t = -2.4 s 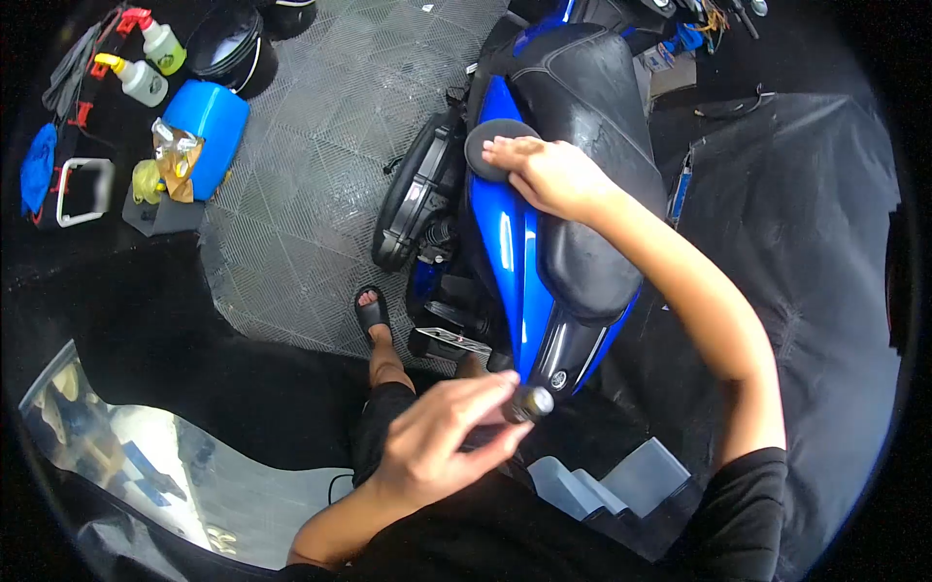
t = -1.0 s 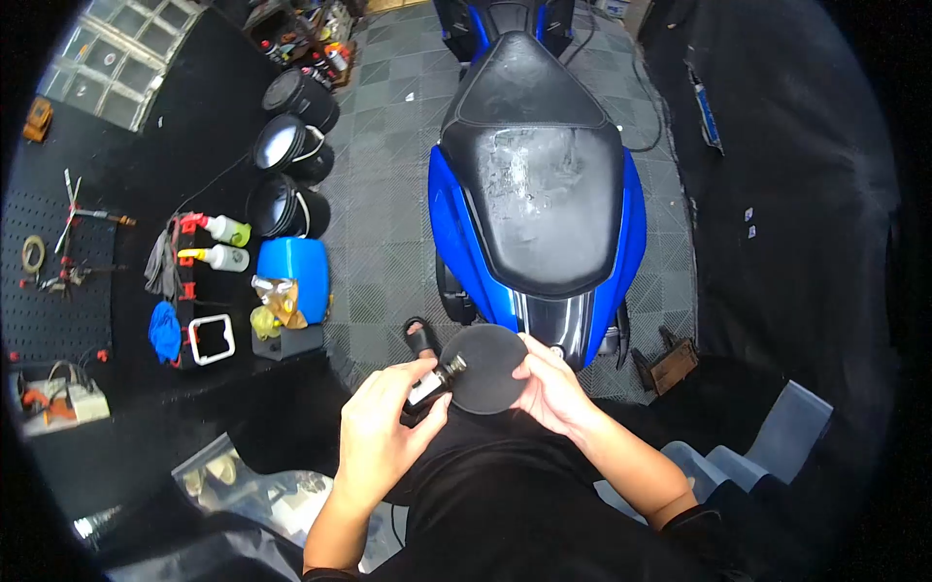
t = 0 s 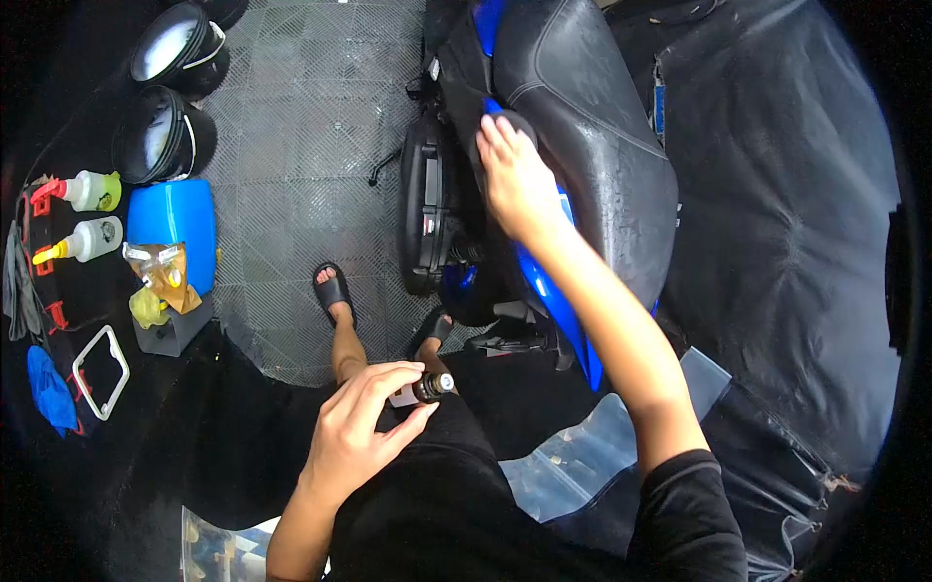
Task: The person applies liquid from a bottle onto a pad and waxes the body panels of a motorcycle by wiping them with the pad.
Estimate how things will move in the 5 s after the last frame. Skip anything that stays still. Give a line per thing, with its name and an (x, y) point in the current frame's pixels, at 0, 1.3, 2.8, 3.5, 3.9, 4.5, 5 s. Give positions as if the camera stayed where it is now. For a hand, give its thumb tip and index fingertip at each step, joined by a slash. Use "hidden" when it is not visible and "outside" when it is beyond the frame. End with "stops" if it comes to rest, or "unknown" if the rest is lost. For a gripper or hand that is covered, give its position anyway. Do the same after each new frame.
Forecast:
small brown glass bottle: (418, 388) (468, 451) (554, 360) (609, 176) (598, 191) (628, 261) (663, 314)
round black foam pad: (510, 137) (526, 225) (524, 331) (550, 326) (514, 260) (496, 226) (498, 193)
left hand: (430, 407)/(412, 376) (469, 463)/(476, 445) (506, 375)/(590, 352) (578, 172)/(631, 185) (579, 181)/(625, 199) (620, 277)/(658, 281) (657, 322)/(688, 326)
right hand: (493, 176)/(487, 141) (510, 245)/(521, 210) (498, 336)/(537, 341) (542, 313)/(549, 328) (502, 243)/(513, 274) (495, 193)/(497, 234) (494, 164)/(498, 204)

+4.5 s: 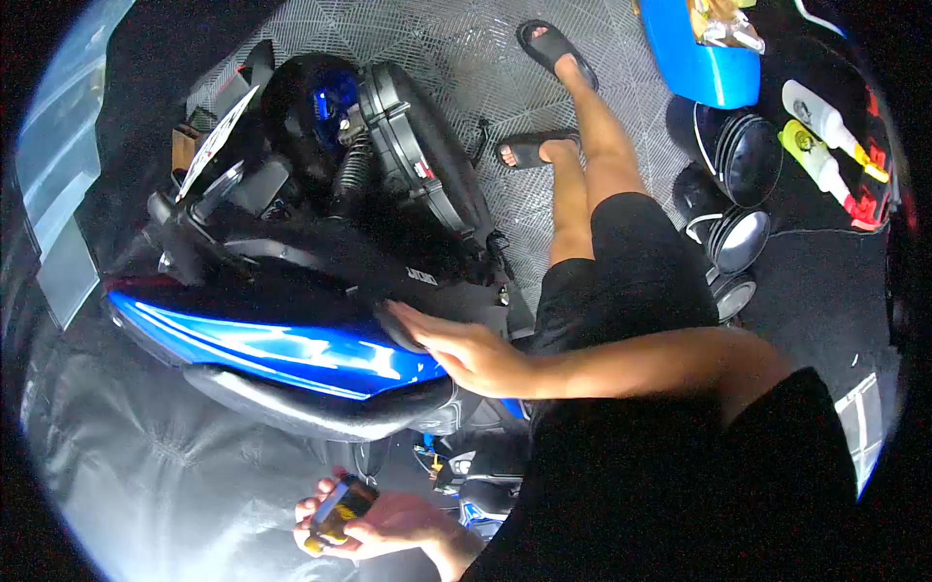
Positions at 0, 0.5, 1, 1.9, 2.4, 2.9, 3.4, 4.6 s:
small brown glass bottle: (339, 512) (213, 454) (167, 431) (172, 455) (132, 415) (128, 401) (124, 417) (614, 570)
round black foam pad: (402, 326) (422, 343) (176, 301) (138, 266) (168, 277) (113, 294) (128, 328) (558, 510)
left hand: (342, 521)/(293, 513) (210, 455)/(200, 480) (155, 427)/(160, 457) (162, 440)/(176, 479) (118, 402)/(139, 458) (114, 394)/(134, 424) (110, 403)/(133, 458) (615, 570)/(603, 574)
right hand: (434, 359)/(397, 327) (450, 368)/(416, 341) (210, 339)/(166, 316) (140, 257)/(138, 264) (166, 250)/(168, 272) (103, 277)/(106, 291) (107, 325)/(126, 330) (531, 534)/(521, 507)

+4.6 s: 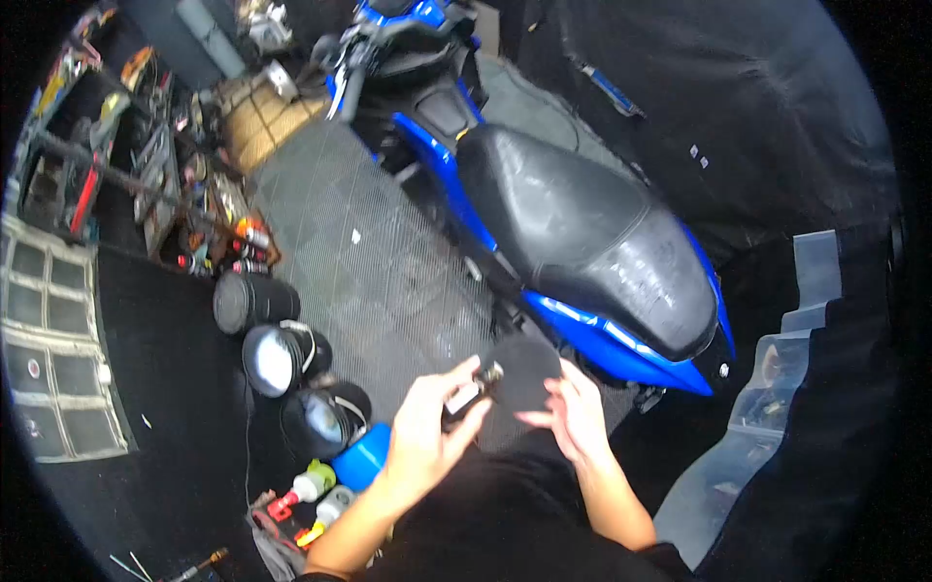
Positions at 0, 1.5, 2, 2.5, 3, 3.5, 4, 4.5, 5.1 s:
small brown glass bottle: (469, 391) (395, 119) (366, 206) (331, 252) (425, 148) (421, 220) (462, 259) (473, 255) (463, 244)
round black foam pad: (521, 372) (408, 166) (372, 247) (309, 329) (176, 222) (516, 365) (643, 421) (653, 386) (633, 373)
left hand: (484, 408)/(468, 374) (383, 129)/(406, 115) (352, 211)/(382, 202) (318, 264)/(344, 261) (423, 165)/(440, 153) (410, 232)/(433, 221) (449, 269)/(473, 258) (460, 263)/(484, 252) (448, 252)/(474, 243)
right hand: (552, 384)/(544, 356) (411, 183)/(430, 181) (358, 270)/(384, 272) (298, 348)/(314, 350) (151, 260)/(188, 245) (506, 379)/(512, 388) (628, 422)/(648, 428) (629, 374)/(655, 377) (597, 358)/(622, 357)

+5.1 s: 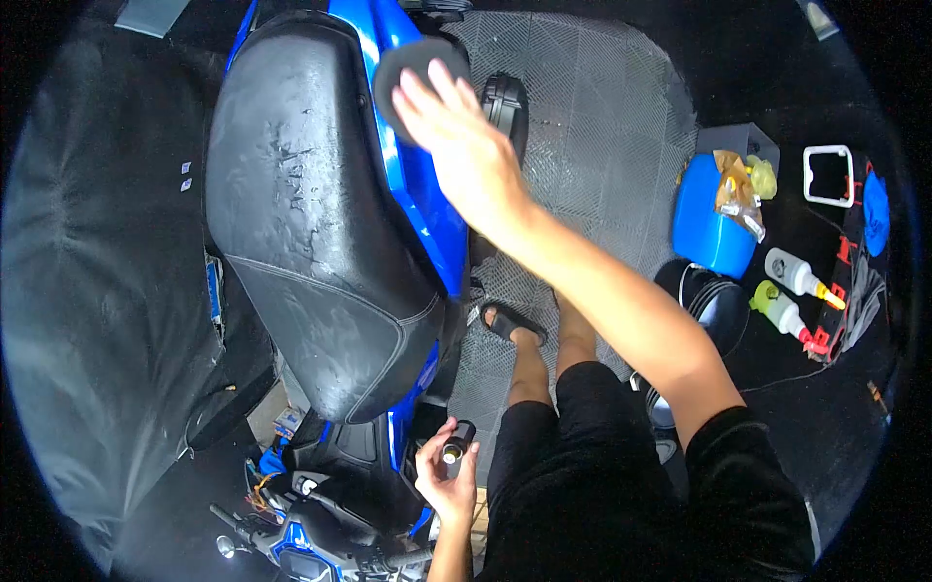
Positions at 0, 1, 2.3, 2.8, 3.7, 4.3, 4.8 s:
small brown glass bottle: (457, 441) (483, 447) (489, 434) (507, 447) (544, 492) (491, 485) (474, 497)
round black foam pad: (419, 87) (438, 55) (454, 247) (517, 404) (555, 469) (501, 419) (428, 387)
left hand: (478, 444)/(447, 433) (503, 450)/(472, 441) (508, 433)/(473, 432) (518, 450)/(496, 439) (552, 493)/(542, 489) (502, 487)/(490, 479) (483, 498)/(472, 489)
right hand: (450, 165)/(412, 130) (454, 100)/(436, 74) (472, 291)/(453, 263) (542, 407)/(541, 386) (569, 477)/(570, 460) (506, 426)/(508, 408) (426, 396)/(419, 388)

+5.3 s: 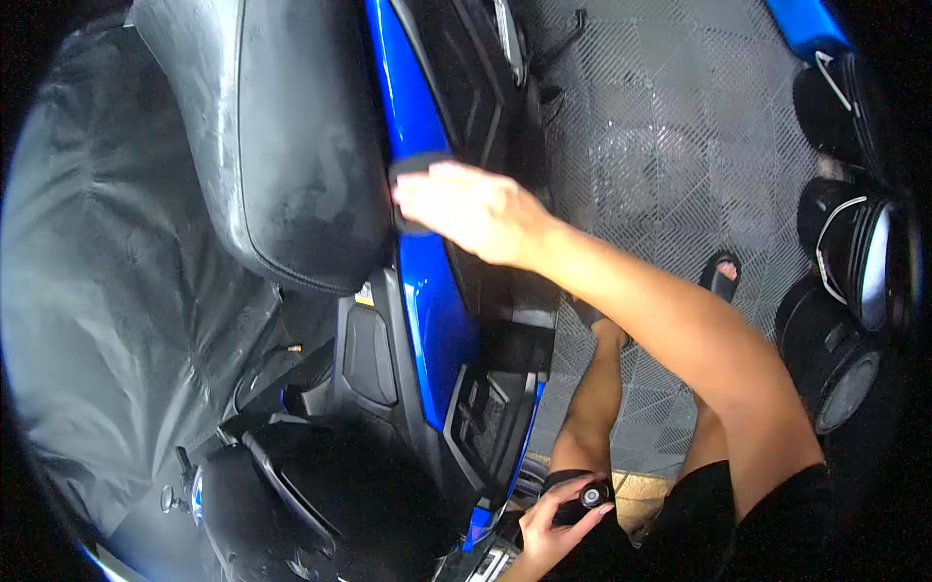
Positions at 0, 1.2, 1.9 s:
small brown glass bottle: (585, 499) (552, 515) (514, 515)
round black foam pad: (424, 192) (483, 334) (456, 323)
left hand: (606, 501)/(584, 479) (579, 530)/(545, 495) (534, 532)/(503, 499)
right hand: (436, 235)/(412, 214) (479, 357)/(481, 334) (457, 351)/(449, 317)

